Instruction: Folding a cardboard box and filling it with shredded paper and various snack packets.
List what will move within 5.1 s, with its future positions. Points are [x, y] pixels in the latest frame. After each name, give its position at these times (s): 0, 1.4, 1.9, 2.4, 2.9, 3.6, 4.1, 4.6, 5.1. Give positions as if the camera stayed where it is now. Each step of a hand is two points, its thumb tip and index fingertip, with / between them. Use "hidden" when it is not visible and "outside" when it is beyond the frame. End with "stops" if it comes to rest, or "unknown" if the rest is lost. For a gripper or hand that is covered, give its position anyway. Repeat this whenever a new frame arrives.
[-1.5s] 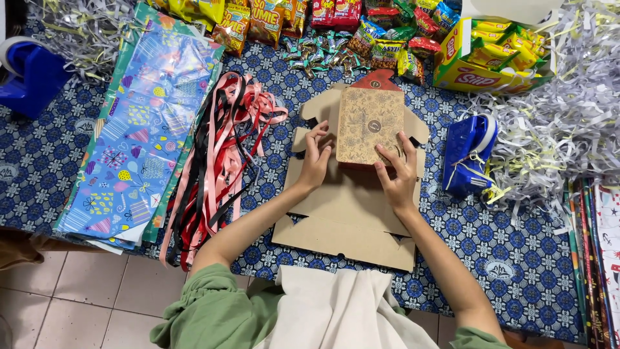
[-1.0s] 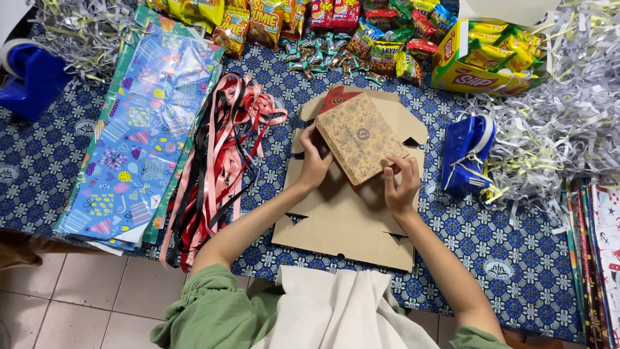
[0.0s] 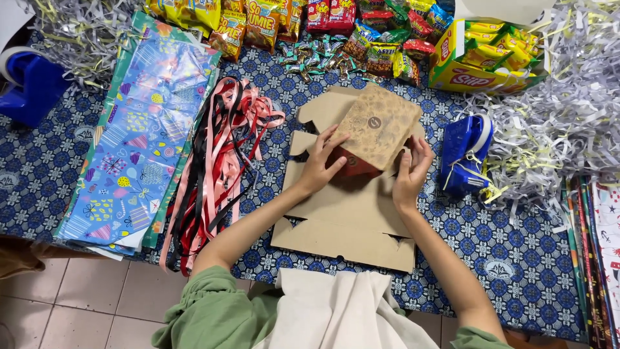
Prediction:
patterned brown and red cardboard box: [375, 129] [365, 115] [369, 116] [367, 116] [364, 117] [367, 143] [363, 131] stops
left hand: [345, 156]/[350, 136] [347, 156]/[349, 158] [347, 156]/[349, 157] [351, 159]/[350, 157] [346, 160]/[346, 160] [326, 143]/[319, 145] [327, 151]/[323, 119] stops
right hand: [411, 153]/[424, 141] [366, 167]/[390, 146] [376, 153]/[383, 155] [372, 150]/[384, 153] [365, 154]/[368, 144] [408, 159]/[407, 136] [364, 163]/[377, 150] [366, 159]/[370, 139] [368, 158]/[361, 145]

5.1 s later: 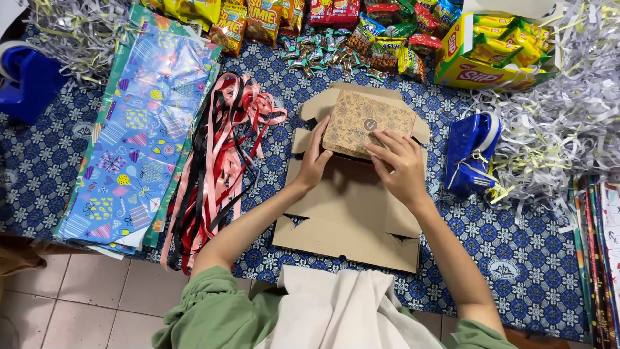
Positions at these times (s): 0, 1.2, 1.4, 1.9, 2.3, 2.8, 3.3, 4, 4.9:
left hand: [331, 148]/[329, 117] [333, 153]/[338, 154] [345, 168]/[354, 162] [351, 175]/[368, 166] [352, 175]/[369, 165] [349, 171]/[364, 159] [347, 157]/[353, 149] [345, 155]/[341, 135] [335, 141]/[331, 115]
right hand: [370, 157]/[364, 145] [379, 169]/[372, 138] [385, 175]/[377, 142] [385, 167]/[379, 144] [394, 166]/[384, 141] [390, 168]/[382, 151] [358, 165]/[350, 144] [369, 143]/[365, 138] [403, 152]/[407, 108]

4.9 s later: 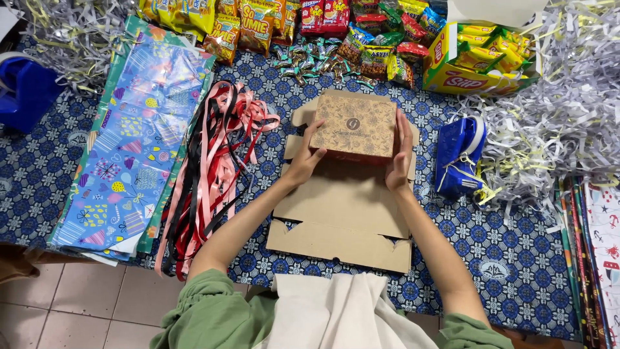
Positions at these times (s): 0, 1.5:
patterned brown and red cardboard box: [354, 127] [421, 99]
left hand: [329, 144]/[325, 118] [388, 115]/[388, 91]
right hand: [396, 154]/[398, 111] [400, 129]/[407, 109]

